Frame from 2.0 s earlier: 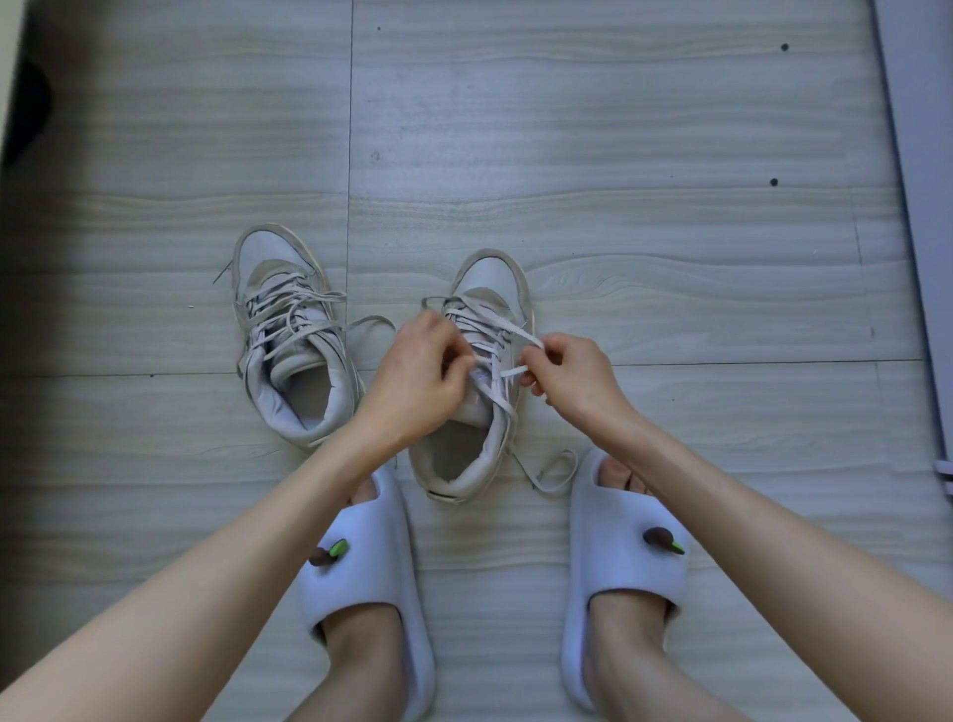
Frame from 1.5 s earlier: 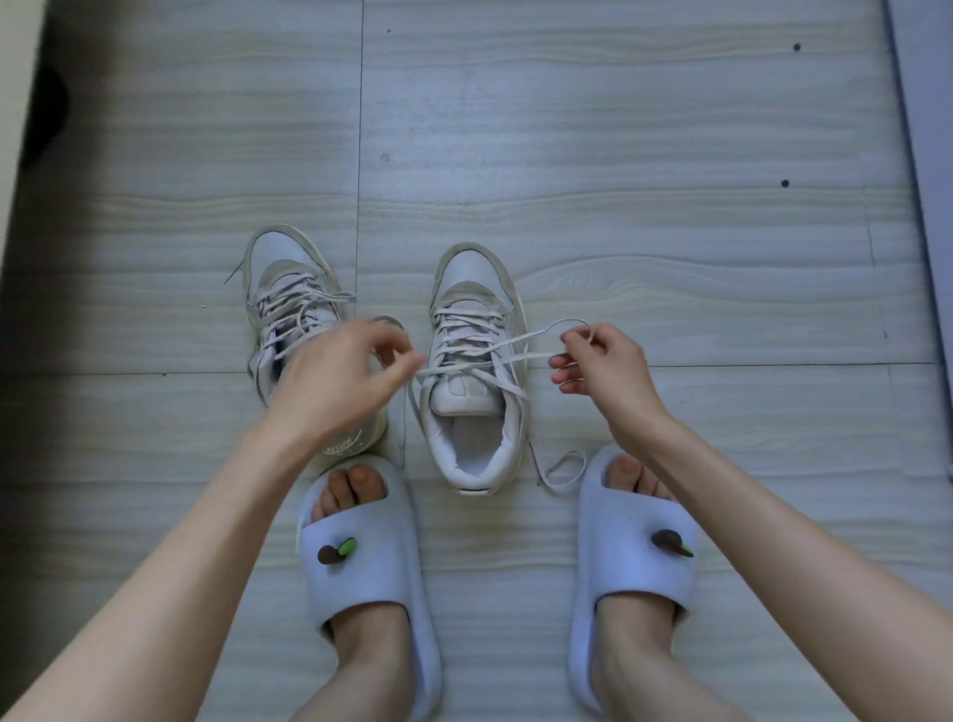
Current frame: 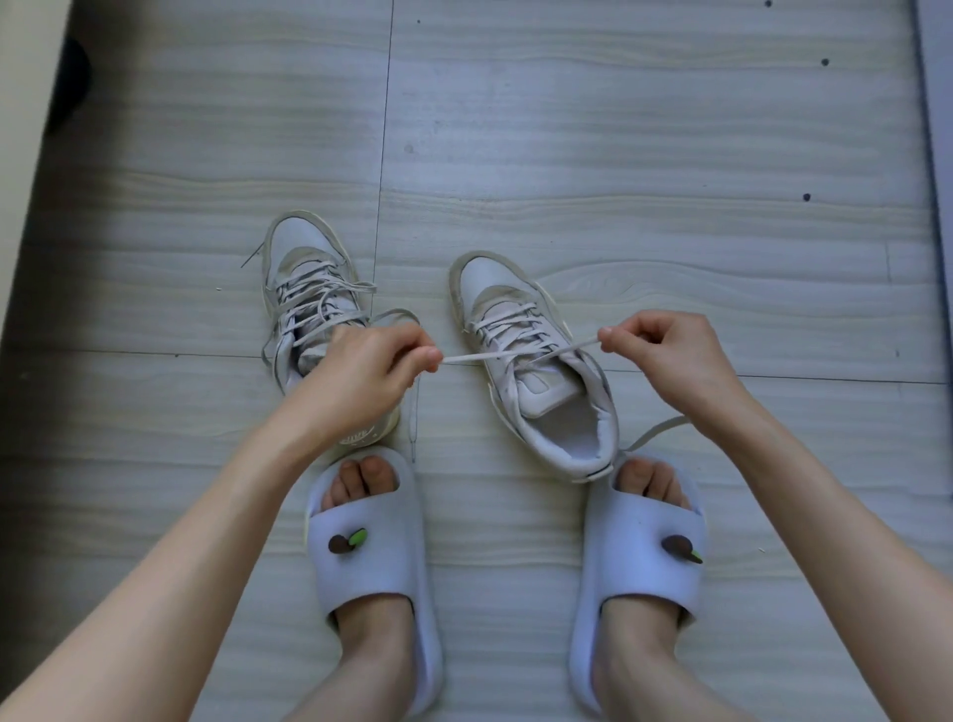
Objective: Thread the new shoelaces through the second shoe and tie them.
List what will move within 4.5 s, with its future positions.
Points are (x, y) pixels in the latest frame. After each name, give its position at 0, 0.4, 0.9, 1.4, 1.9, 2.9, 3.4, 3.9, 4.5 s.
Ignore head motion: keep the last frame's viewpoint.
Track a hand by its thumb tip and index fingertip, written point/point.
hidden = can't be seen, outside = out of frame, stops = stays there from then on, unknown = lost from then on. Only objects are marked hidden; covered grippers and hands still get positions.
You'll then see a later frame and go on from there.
white and grey sneaker: (533, 366) (559, 351) (559, 351) (559, 351) (559, 351) (550, 344) (547, 356) stops
flat white shoelace: (521, 345) (541, 328) (523, 301) (533, 291) (555, 303) (544, 313) (543, 323) stops
left hand: (445, 342)/(436, 369) (448, 340)/(451, 335) (458, 315)/(461, 300) (462, 313)/(467, 297) (434, 353)/(432, 357) (499, 363)/(497, 363) (492, 366)/(492, 370) (495, 357)/(507, 376) (512, 380)/(519, 372)
right hand: (595, 324)/(598, 347) (584, 331)/(591, 298) (558, 279)/(520, 259) (553, 246)/(541, 264) (679, 233)/(648, 225) (547, 363)/(530, 358) (530, 388)/(509, 381) (527, 387)/(509, 390) (536, 384)/(506, 373)

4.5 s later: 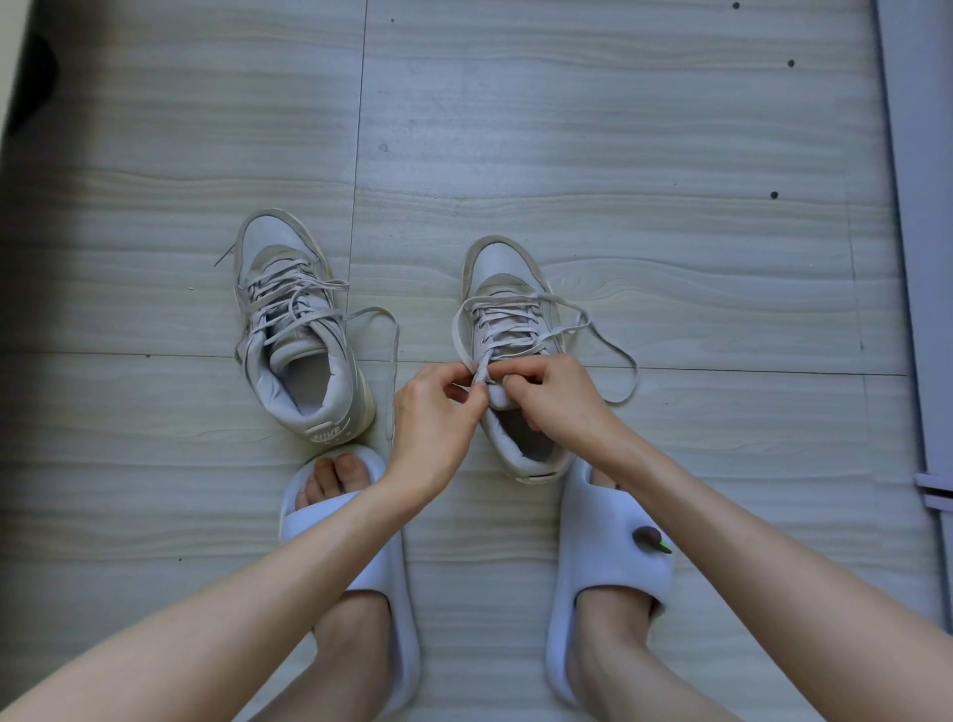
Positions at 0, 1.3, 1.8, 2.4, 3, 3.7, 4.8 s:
white and grey sneaker: (514, 354) (540, 354) (540, 354) (544, 353) (511, 351) (482, 344) (464, 322)
flat white shoelace: (511, 325) (535, 337) (540, 336) (558, 335) (514, 335) (486, 320) (479, 303)
left hand: (484, 376)/(491, 369) (429, 322)/(443, 357) (462, 324)/(477, 349) (511, 380)/(496, 348) (466, 356)/(463, 346) (428, 349)/(440, 334) (413, 313)/(416, 299)
right hand: (508, 380)/(479, 369) (628, 338)/(627, 346) (675, 318)/(672, 331) (724, 300)/(760, 340) (549, 398)/(531, 359) (542, 322)/(534, 295) (642, 291)/(633, 295)

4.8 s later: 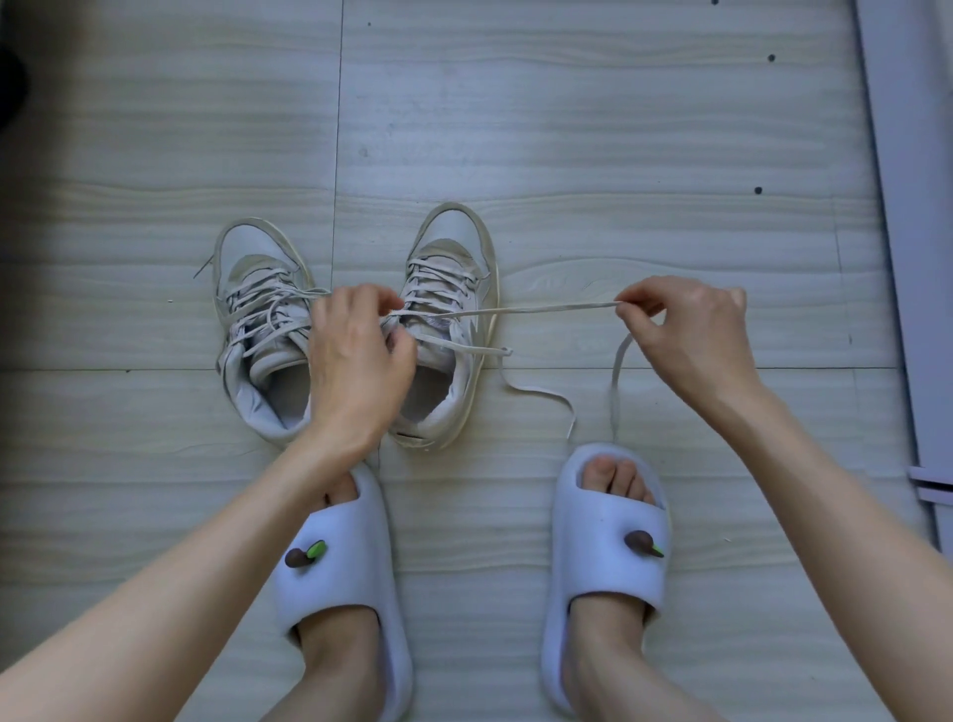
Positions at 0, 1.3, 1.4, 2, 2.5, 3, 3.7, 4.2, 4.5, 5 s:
flat white shoelace: (462, 308) (457, 289) (456, 288) (448, 288) (447, 288) (447, 287) (448, 288) (441, 309) (438, 312) (428, 310)
left hand: (393, 321)/(396, 306) (366, 250)/(399, 227) (358, 245)/(393, 223) (435, 334)/(445, 323) (446, 327)/(448, 317) (468, 328)/(454, 346) (448, 325)/(452, 317) (371, 303)/(381, 309) (303, 264)/(312, 278) (302, 283)/(309, 305)
right hand: (626, 291)/(617, 295) (614, 330)/(608, 333) (601, 338)/(595, 347) (518, 333)/(527, 329) (493, 347)/(502, 344) (483, 326)/(478, 336) (467, 329)/(476, 329) (530, 312)/(512, 321) (532, 320)/(525, 309) (446, 376)/(468, 350)

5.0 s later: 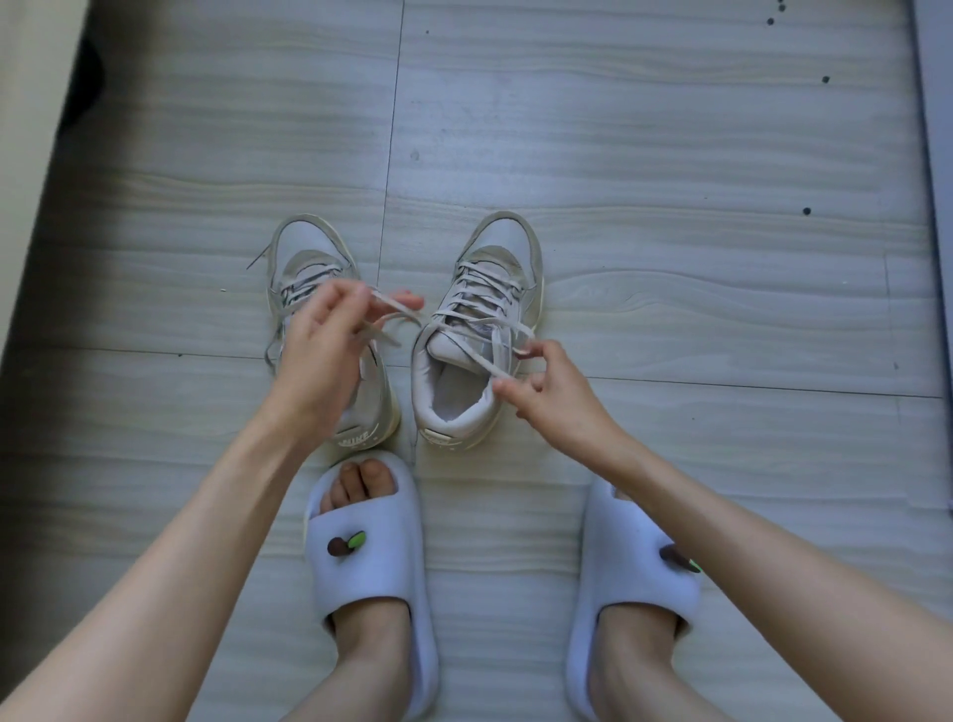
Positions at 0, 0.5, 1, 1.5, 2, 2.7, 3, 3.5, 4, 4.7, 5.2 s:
white and grey sneaker: (478, 329) (478, 329) (498, 339) (491, 331) stops
white and grey sneaker: (317, 317) (317, 317) (317, 317) (317, 317) (314, 337) (318, 427) stops
flat white shoelace: (305, 287) (305, 287) (305, 287) (305, 287) (305, 287) (311, 399) (330, 399) (333, 409) (328, 410) (319, 399) (330, 407)
left hand: (367, 281)/(375, 303) (437, 353)/(416, 323) (407, 297)/(410, 295) (299, 312)/(291, 267) (293, 369)/(293, 321) (336, 435)/(322, 436) (337, 427)/(331, 434) (337, 412)/(331, 418) (321, 447)/(317, 448) (310, 421)/(311, 424) (317, 417)/(319, 419)
right hand: (491, 379)/(513, 354) (566, 309)/(561, 319) (602, 296)/(597, 303) (444, 266)/(428, 227) (362, 358)/(384, 368) (378, 441)/(379, 386) (384, 430)/(397, 407) (386, 427)/(382, 431) (378, 412)/(394, 428) (380, 398)/(365, 389) (385, 420)/(383, 428)

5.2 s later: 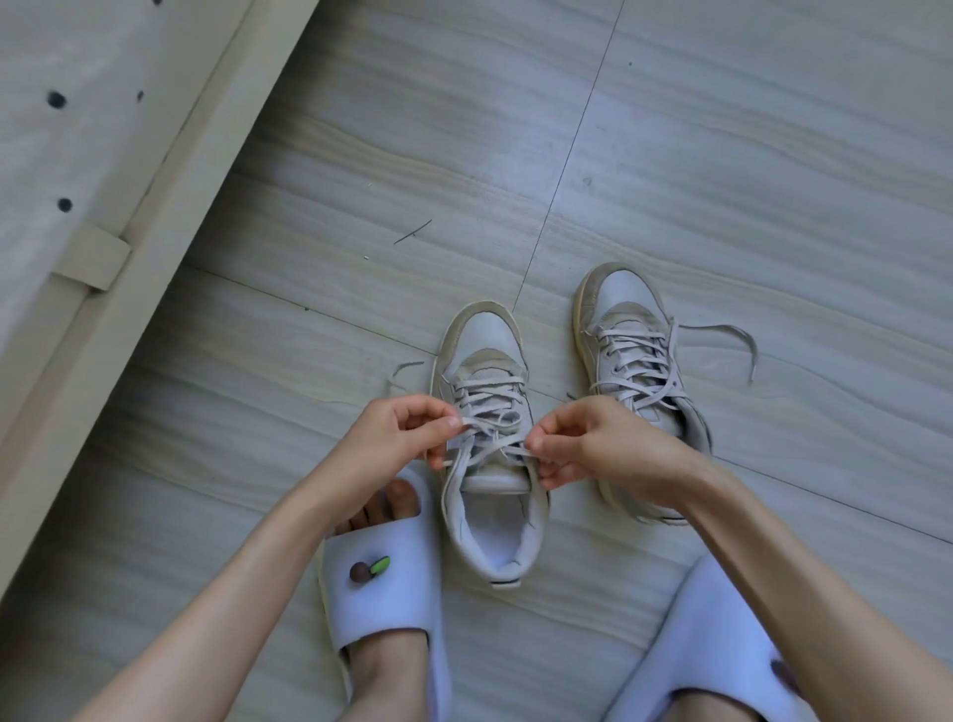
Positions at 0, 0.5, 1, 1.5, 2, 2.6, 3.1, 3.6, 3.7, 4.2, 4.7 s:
white and grey sneaker: (491, 442) (503, 461) stops
flat white shoelace: (490, 421) (504, 439) (511, 438) (519, 438) (520, 421) (511, 406) (495, 417) (505, 437) (505, 437) (506, 444) (512, 435)
left hand: (458, 422)/(464, 426) (471, 421)/(471, 455) (485, 439)/(492, 432) (525, 424)/(511, 399) (526, 451)/(521, 445) (508, 401)/(512, 406) (411, 355)/(417, 346) (389, 422)/(366, 380) (409, 399)/(424, 390) (488, 452)/(486, 454) (501, 418)/(495, 421)
right hand: (527, 446)/(527, 455) (538, 438)/(521, 446) (541, 413)/(540, 416) (558, 416)/(536, 402) (549, 406)/(554, 398) (540, 390)/(539, 375) (558, 377)/(563, 389) (583, 477)/(581, 469) (587, 438)/(571, 431) (532, 459)/(536, 461) (532, 425)/(529, 433)

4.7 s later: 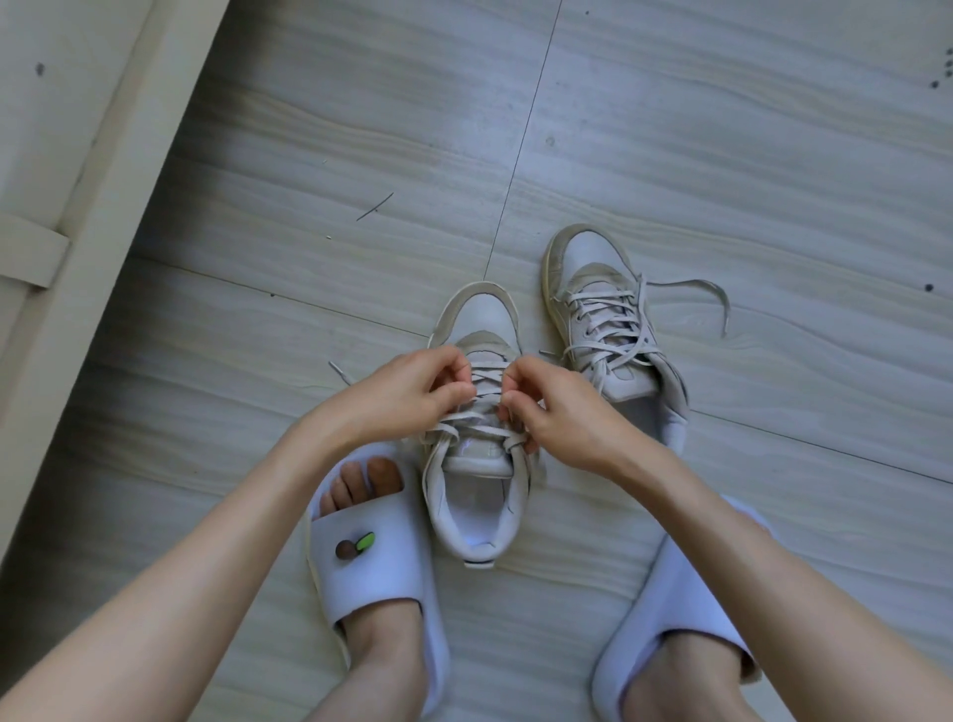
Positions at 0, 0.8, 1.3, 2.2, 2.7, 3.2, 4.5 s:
left hand: (475, 388)/(468, 392) (448, 387)/(447, 392) (457, 382)/(453, 387) (444, 371)/(447, 383) (444, 378)/(445, 381) (439, 386)/(441, 373) (451, 356)/(453, 368)
right hand: (505, 392)/(502, 400) (517, 380)/(513, 386) (501, 387)/(503, 398) (503, 377)/(506, 400) (504, 371)/(508, 380) (504, 369)/(504, 366) (503, 351)/(499, 366)

